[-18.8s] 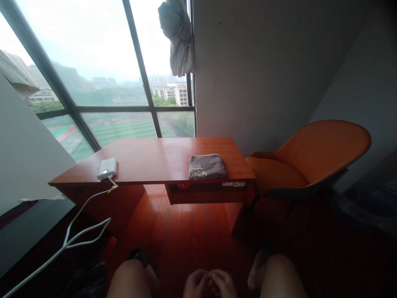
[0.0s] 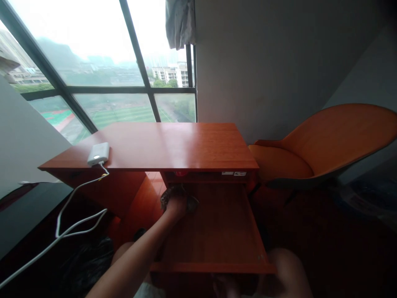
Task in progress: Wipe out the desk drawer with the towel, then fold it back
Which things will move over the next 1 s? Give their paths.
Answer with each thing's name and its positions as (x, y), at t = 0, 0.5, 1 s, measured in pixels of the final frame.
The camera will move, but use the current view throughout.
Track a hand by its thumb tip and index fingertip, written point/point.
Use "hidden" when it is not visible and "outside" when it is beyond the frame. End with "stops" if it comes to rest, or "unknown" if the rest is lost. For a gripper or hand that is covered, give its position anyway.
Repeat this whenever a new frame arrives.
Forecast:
gray patterned towel: (180, 200) (181, 190) (182, 220)
left hand: (184, 203)/(185, 196) (189, 187)/(189, 184) (181, 231)/(182, 230)

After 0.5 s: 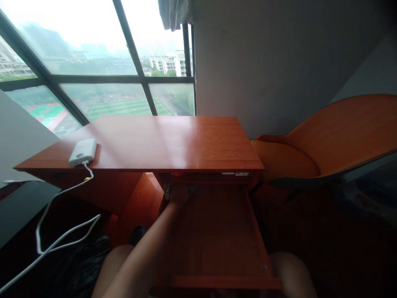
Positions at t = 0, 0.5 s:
gray patterned towel: (177, 190) (178, 224)
left hand: (186, 188)/(186, 184) (177, 237)/(178, 235)

